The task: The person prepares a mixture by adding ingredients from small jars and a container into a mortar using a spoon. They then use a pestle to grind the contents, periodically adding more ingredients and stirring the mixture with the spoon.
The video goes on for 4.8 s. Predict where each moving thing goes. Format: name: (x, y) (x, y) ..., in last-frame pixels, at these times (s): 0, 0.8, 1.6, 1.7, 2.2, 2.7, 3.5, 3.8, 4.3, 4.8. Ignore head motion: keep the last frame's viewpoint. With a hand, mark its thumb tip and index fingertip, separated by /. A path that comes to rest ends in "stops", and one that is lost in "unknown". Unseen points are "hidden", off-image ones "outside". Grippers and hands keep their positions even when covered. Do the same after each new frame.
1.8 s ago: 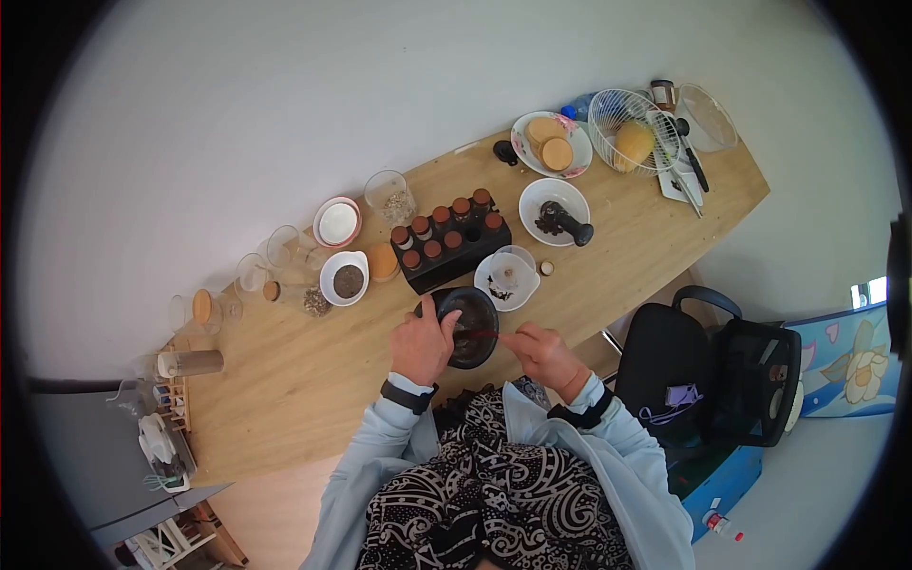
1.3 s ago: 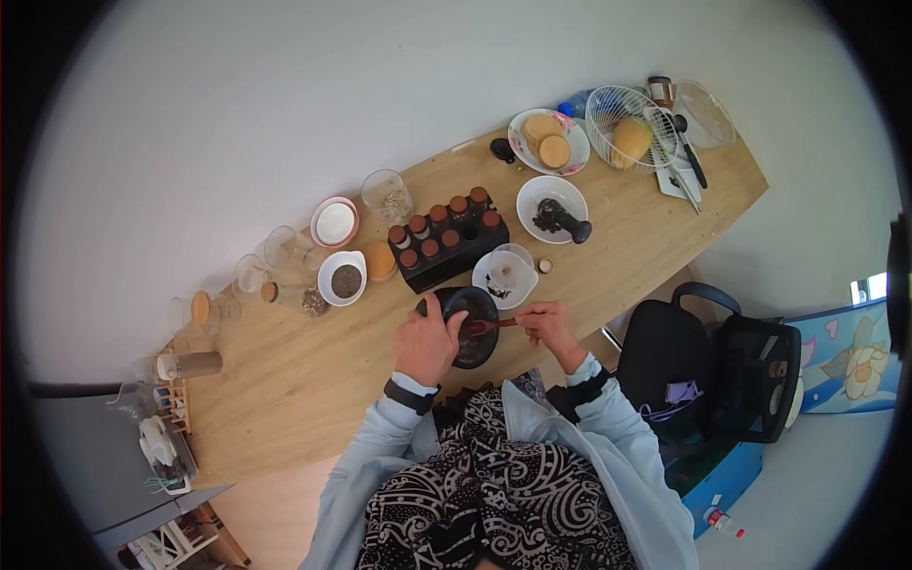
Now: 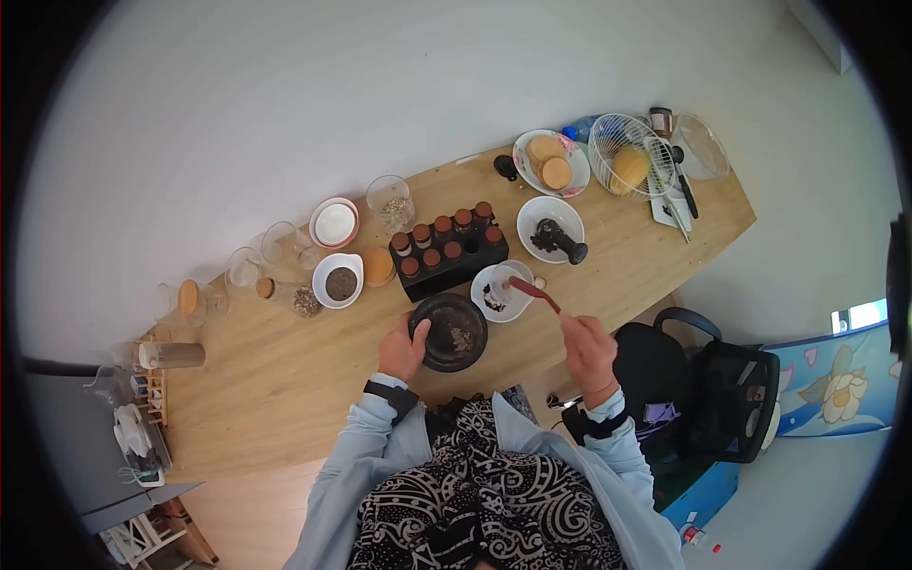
red spoon: (540, 294) (463, 341) (475, 355) stops
clear plastic funnel: (512, 281) (512, 281) (507, 282) (506, 282) (507, 283) (511, 283) (526, 278) (519, 291) (491, 325) (509, 295)
small glass spice jar with ground spice: (500, 294) (500, 294) (500, 294) (500, 294) (500, 294) (500, 294) hidden hidden hidden (452, 331)
left hand: (426, 321)/(414, 311) (424, 321)/(412, 319) (422, 322)/(411, 327) (423, 322)/(411, 327) (424, 322)/(411, 326) (432, 318)/(418, 299) (515, 297)/(518, 281) (520, 298)/(521, 280) (491, 329)/(488, 302) (460, 344)/(452, 323)
right hand: (570, 327)/(567, 315) (501, 340)/(509, 327) (521, 279)/(518, 273) (520, 279)/(517, 274) (521, 280)/(519, 273) (524, 282)/(521, 272) (537, 279)/(535, 272) (539, 284)/(538, 270) (512, 311)/(508, 297) (520, 298)/(518, 290)

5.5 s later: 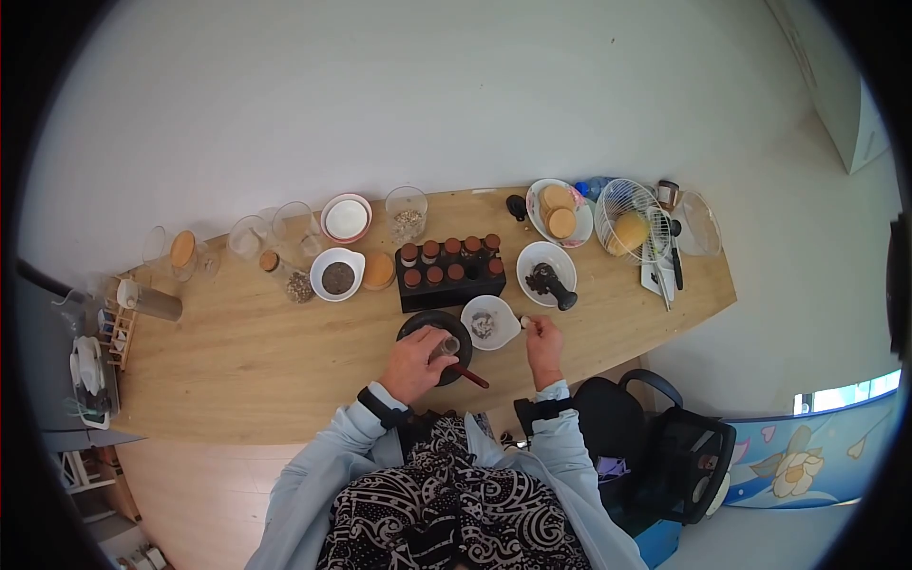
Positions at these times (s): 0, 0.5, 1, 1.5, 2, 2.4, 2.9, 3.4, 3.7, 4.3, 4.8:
small glass spice jar with ground spice: (446, 348) (443, 345) (460, 347) (449, 355) (448, 358) (452, 357) (455, 359) (450, 348) (474, 290) hidden hidden
brown jar cap: (524, 322) (538, 329) (478, 346) (459, 351) (464, 352) (468, 353) (469, 355) (466, 344) (505, 290) (476, 266) (473, 267)
left hand: (453, 362)/(447, 339) (448, 358)/(445, 336) (457, 365)/(456, 341) (454, 374)/(451, 356) (454, 374)/(458, 365) (455, 372)/(457, 361) (457, 376)/(459, 364) (456, 363)/(451, 345) (435, 338)/(426, 316) (417, 342)/(406, 320) (417, 343)/(407, 320)
right hand: (523, 324)/(528, 317) (530, 336)/(537, 320) (473, 357)/(474, 333) (467, 363)/(452, 344) (464, 369)/(455, 346) (470, 363)/(464, 334) (472, 361)/(468, 326) (467, 352)/(463, 332) (499, 303)/(502, 282) (476, 277)/(473, 260) (450, 284)/(449, 263)

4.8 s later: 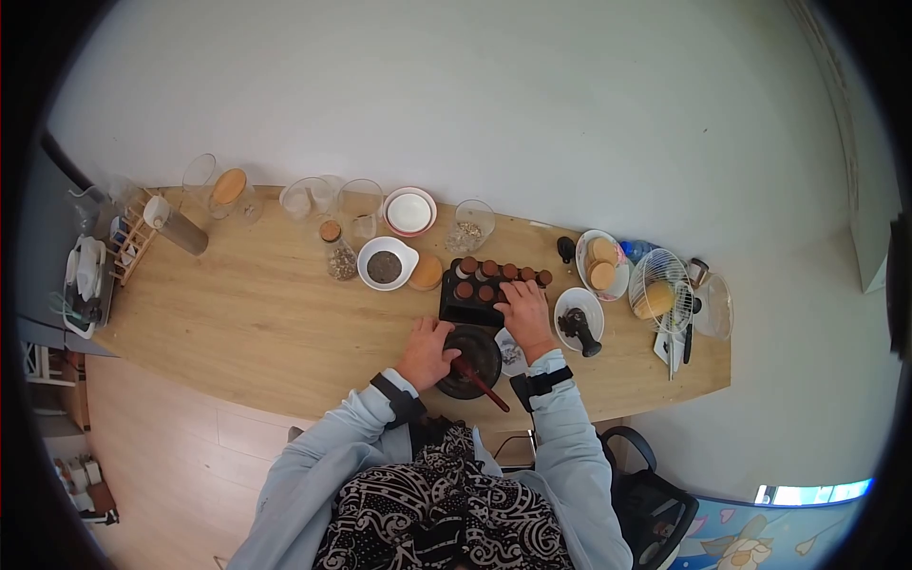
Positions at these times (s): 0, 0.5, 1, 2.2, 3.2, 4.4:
small glass spice jar with coarse spice: (511, 300) (518, 295) (492, 340) (478, 355) (473, 366) (460, 353)
brown jar cap: (506, 295) (542, 290) (523, 328) (506, 354) (497, 367) (563, 375)
left hand: (455, 354)/(452, 330) (455, 354)/(452, 328) (479, 354)/(485, 334) (472, 364)/(482, 356) (469, 373)/(481, 367) (448, 362)/(453, 345)
right hand: (500, 306)/(506, 287) (535, 300)/(542, 281) (520, 339)/(524, 317) (497, 368)/(501, 344) (499, 381)/(498, 363) (493, 392)/(497, 390)

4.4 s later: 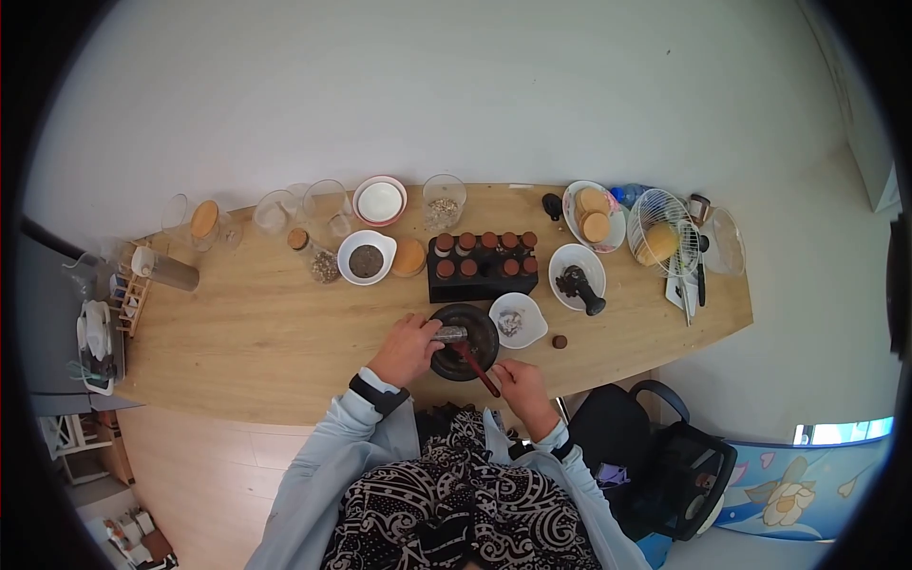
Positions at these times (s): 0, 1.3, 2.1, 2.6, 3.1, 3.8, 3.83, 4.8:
red spoon: (476, 366) (493, 342) (491, 336) (488, 346) (489, 349) (497, 322) (494, 318) (373, 276)
small glass spice jar with coarse spice: (449, 335) (446, 340) (447, 341) (446, 339) (449, 339) (449, 341) (448, 341) (384, 317)
left hand: (438, 346)/(440, 327) (437, 352)/(447, 332) (446, 355)/(451, 334) (448, 354)/(451, 331) (452, 355)/(455, 332) (449, 350)/(443, 327) (448, 349)/(441, 327) (362, 325)/(370, 315)
right hand: (491, 369)/(497, 366) (509, 362)/(510, 351) (507, 361)/(509, 348) (506, 363)/(506, 351) (503, 368)/(504, 356) (526, 345)/(518, 337) (527, 341)/(518, 334) (385, 311)/(386, 318)

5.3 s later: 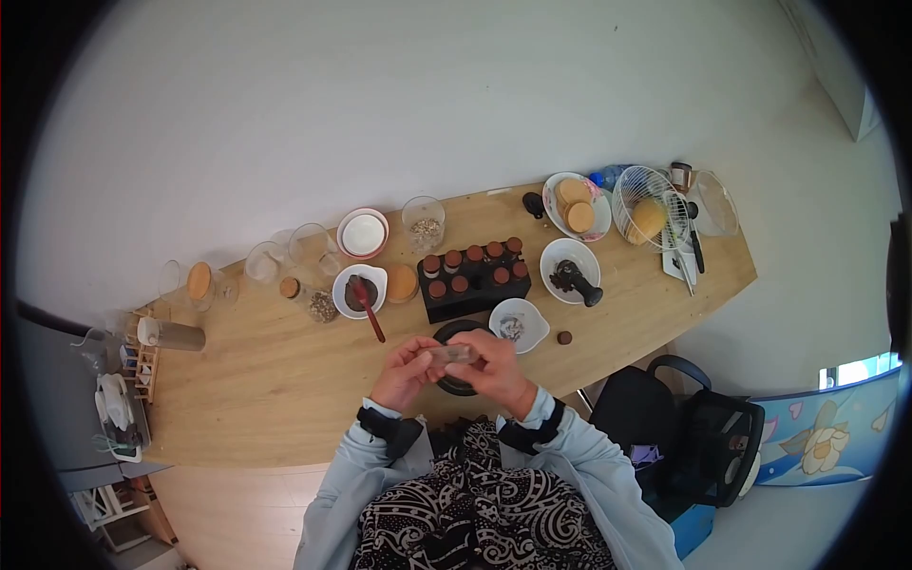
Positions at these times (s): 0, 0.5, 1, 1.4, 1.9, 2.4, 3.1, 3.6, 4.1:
clear plastic funnel: (512, 328) (512, 328) (512, 328) (512, 328) (512, 328) (511, 329) (566, 288) (560, 287) (558, 285)
small glass spice jar with coarse spice: (450, 353) (556, 300) (543, 299) stops
left hand: (424, 352)/(432, 344) (416, 350)/(421, 350) (413, 348)/(417, 351) stops
right hand: (451, 366)/(454, 341) (551, 303)/(560, 290) (537, 306)/(552, 288) (590, 301)/(605, 286) (523, 328)/(534, 309) (525, 326)/(534, 313) (575, 291)/(574, 290) (578, 287)/(580, 290) (577, 293)/(594, 286)

